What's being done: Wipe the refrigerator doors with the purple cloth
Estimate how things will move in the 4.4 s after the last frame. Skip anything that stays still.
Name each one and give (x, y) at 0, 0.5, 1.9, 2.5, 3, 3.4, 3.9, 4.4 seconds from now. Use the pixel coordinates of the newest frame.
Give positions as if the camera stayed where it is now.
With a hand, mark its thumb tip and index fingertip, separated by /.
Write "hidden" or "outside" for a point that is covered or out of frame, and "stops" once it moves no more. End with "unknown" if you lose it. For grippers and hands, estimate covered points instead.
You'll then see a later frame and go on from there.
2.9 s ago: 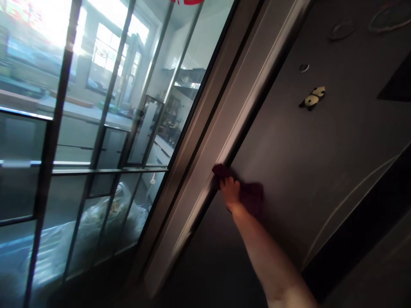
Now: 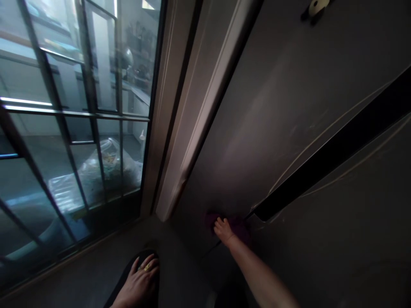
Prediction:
purple cloth: (229, 228) (260, 178) (224, 233) (258, 167) (217, 160) (214, 197) (211, 233) (229, 224)
left hand: (152, 283)/(162, 271) (152, 283)/(161, 271) (157, 271)/(160, 262) (156, 270)/(160, 261) (154, 271)/(159, 266) (155, 275)/(159, 268) (157, 271)/(160, 268) (157, 270)/(161, 264)
right hand: (218, 229)/(214, 231) (253, 177)/(249, 170) (211, 234)/(210, 236) (253, 168)/(251, 161) (208, 158)/(208, 153) unknown

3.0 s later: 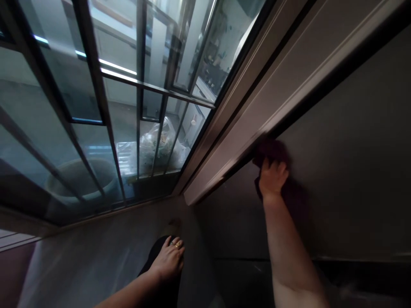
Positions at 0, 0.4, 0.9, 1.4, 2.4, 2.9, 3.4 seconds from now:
purple cloth: (278, 171) (256, 210) (237, 242) (266, 248) (237, 230) (227, 223) (248, 258)

